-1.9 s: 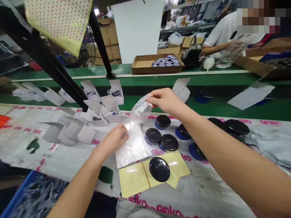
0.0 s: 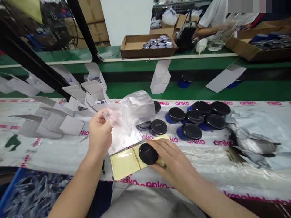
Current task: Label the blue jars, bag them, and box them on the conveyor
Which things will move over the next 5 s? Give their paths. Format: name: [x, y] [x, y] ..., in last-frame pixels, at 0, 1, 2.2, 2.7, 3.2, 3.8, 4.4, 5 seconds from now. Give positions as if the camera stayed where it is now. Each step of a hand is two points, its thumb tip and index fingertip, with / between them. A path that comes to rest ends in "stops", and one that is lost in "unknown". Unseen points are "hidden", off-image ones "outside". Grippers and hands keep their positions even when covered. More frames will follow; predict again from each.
blue jar with black lid: [148, 153] [140, 145] [137, 141] [147, 74] [146, 79] [137, 79] stops
clear plastic bag: [131, 111] [136, 126] [135, 140] [144, 73] [145, 77] [137, 78] stops
yellow label sheets: [136, 159] [136, 159] [136, 159] [136, 159] [136, 159] [136, 159] [142, 156] [140, 156]
left hand: [120, 117]/[114, 112] [129, 126]/[132, 126] unknown
right hand: [151, 163]/[145, 143] [140, 157]/[142, 120] [132, 156]/[127, 134] [149, 79]/[148, 73] [145, 82]/[146, 78] [155, 121]/[160, 123] [155, 148]/[153, 148] [154, 150]/[150, 149]

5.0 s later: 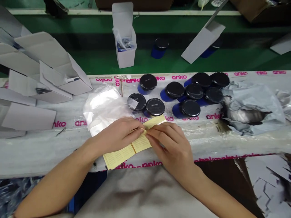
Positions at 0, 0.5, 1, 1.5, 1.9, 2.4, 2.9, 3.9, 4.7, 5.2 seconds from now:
blue jar with black lid: [160, 48] [160, 48] [160, 48] [160, 48] [160, 48] [161, 27] [143, 58] [133, 82] [137, 83] [141, 79]
yellow label sheets: [134, 145] [133, 148] [134, 148] [142, 138] [137, 142] stops
left hand: [145, 129]/[143, 138] [140, 136]/[145, 137] [141, 136]/[144, 138] [139, 130]/[148, 124] [161, 53]/[155, 25] [158, 45]/[167, 6] [158, 79]/[142, 33] [147, 94]/[132, 67] [147, 97]/[136, 67] [159, 107]/[145, 63]
right hand: [150, 134]/[145, 135] [150, 136]/[145, 138] [149, 136]/[149, 138] [184, 114]/[184, 123] [214, 81]/[207, 102] [212, 73]/[207, 89] [189, 64]/[178, 88] [144, 82]/[143, 90] [144, 89]/[144, 90] [155, 82]/[158, 63]

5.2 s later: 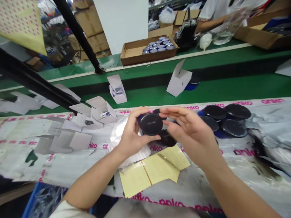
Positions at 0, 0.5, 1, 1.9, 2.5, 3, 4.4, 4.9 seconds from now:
blue jar with black lid: [150, 124] [149, 166] [151, 166] [151, 166] [151, 166] [151, 166] [139, 151] [142, 167]
clear plastic bag: hidden [127, 139] [130, 132] [128, 114] [123, 131] [125, 137] [137, 138] [144, 165]
left hand: [166, 141]/[153, 113] [121, 152]/[117, 136] [130, 115]/[134, 107] [118, 111]/[114, 109] [123, 138]/[118, 134] [109, 133]/[108, 136] [129, 161]/[134, 162] unknown
right hand: [160, 125]/[162, 111] [149, 169]/[140, 161] [145, 123]/[148, 118] [134, 112]/[139, 100] [128, 131]/[132, 119] [147, 155]/[143, 138] [138, 166]/[143, 146] [135, 181]/[129, 157]

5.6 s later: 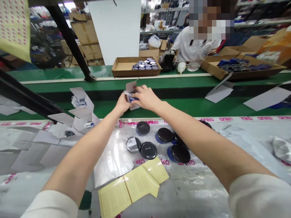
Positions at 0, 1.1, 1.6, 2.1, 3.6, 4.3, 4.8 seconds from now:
blue jar with black lid: [132, 97] [115, 98] stops
blue jar with black lid: [155, 106] [155, 106] [155, 106] [155, 106] [155, 106] [155, 106] [143, 97]
clear plastic bag: [131, 96] [115, 98] stops
small white cardboard box: [132, 101] [109, 101] stops
yellow label sheets: [131, 187] [133, 189] [133, 192] [133, 192] [135, 193] [130, 186] [130, 186]
left hand: [135, 106]/[131, 95] [139, 178]/[145, 169] [141, 173]/[141, 183] [142, 179]/[147, 172] [141, 182]/[147, 177] [135, 109]/[130, 99] [140, 105]/[134, 89]
right hand: [133, 103]/[133, 99] [147, 180]/[144, 179] [148, 181]/[144, 182] [147, 181]/[143, 180] [146, 179]/[145, 182] [169, 156]/[171, 170] [176, 134]/[175, 141]

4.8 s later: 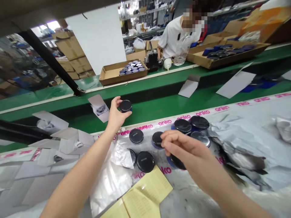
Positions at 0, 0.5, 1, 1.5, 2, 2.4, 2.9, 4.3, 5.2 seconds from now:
blue jar with black lid: [126, 107] [125, 137] [121, 140] [121, 142] [125, 149] [149, 157] [139, 206] [129, 217] [134, 217]
clear plastic bag: [122, 155] hidden hidden hidden hidden [121, 152] [106, 158] [118, 178] [126, 167]
left hand: [130, 113]/[120, 98] [131, 144]/[115, 127] [129, 146]/[113, 132] [130, 149]/[115, 138] [135, 163]/[114, 140] [118, 143]/[121, 138] [94, 143]/[93, 144] [99, 187]/[98, 189] [116, 197]/[116, 199]
right hand: [164, 142]/[166, 150] [132, 146]/[131, 151] [126, 144]/[126, 148] [128, 146]/[127, 148] [125, 161]/[129, 129] [144, 170]/[147, 147] outside/[135, 190] [123, 170]/[124, 176] outside/[128, 165]

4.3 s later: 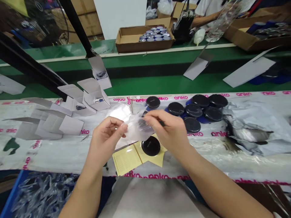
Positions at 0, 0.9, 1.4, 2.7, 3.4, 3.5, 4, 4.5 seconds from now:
blue jar with black lid: [151, 146] [156, 146] [151, 134] [120, 146] [91, 90] [91, 97] [89, 99] [105, 74]
clear plastic bag: [136, 127] [157, 121] [152, 131] [121, 142] [86, 91] [86, 96] [86, 99] [104, 73]
small white cardboard box: [96, 99] [96, 99] [96, 99] [96, 99] [92, 99] [93, 102] [92, 97] [107, 78]
left hand: [127, 125]/[124, 127] [140, 134]/[142, 133] [137, 145]/[142, 145] [101, 121]/[100, 117] [102, 108]/[105, 109] [103, 109]/[106, 111] [93, 113]/[98, 110] [104, 109]/[103, 107]
right hand: [147, 117]/[146, 122] [150, 160]/[153, 114] [143, 144]/[146, 125] [119, 151]/[115, 137] [94, 100]/[84, 88] [96, 101]/[89, 95] [97, 106]/[94, 104] [107, 88]/[103, 76]

